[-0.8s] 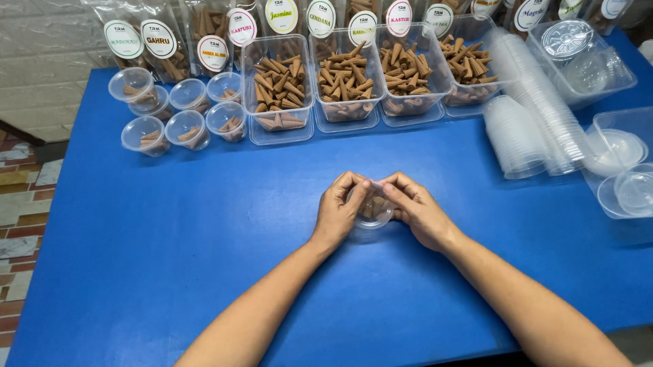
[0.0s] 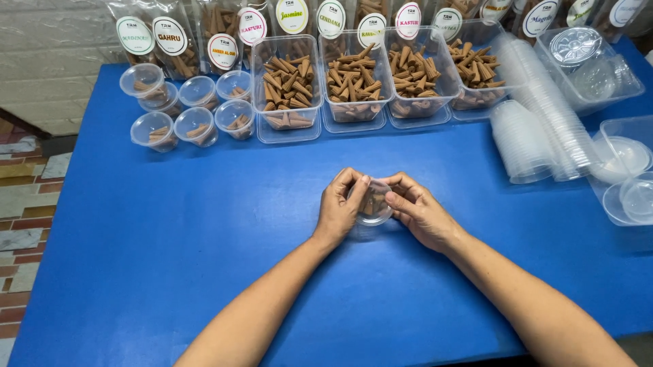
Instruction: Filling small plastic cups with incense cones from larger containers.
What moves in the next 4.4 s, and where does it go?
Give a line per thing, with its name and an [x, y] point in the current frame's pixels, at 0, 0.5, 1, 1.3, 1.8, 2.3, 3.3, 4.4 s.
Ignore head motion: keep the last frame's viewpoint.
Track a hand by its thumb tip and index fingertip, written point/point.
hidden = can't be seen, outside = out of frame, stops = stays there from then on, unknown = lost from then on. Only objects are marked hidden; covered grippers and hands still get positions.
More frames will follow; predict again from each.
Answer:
small lidded clear plastic cup of incense cones: [373, 203] [382, 186] [384, 186] [352, 163] [194, 102] [185, 77] stops
left hand: [368, 177]/[366, 190] [380, 192]/[370, 161] [394, 209]/[373, 165] [366, 183]/[339, 153] [223, 110]/[175, 96] [206, 89]/[173, 77] [197, 97]/[178, 84] [375, 202]/[364, 191]
right hand: [382, 191]/[376, 184] [400, 174]/[388, 171] [404, 170]/[388, 172] [413, 170]/[380, 176] [401, 178]/[375, 182] [393, 186]/[373, 188] [381, 198]/[369, 199] [377, 213]/[374, 213]

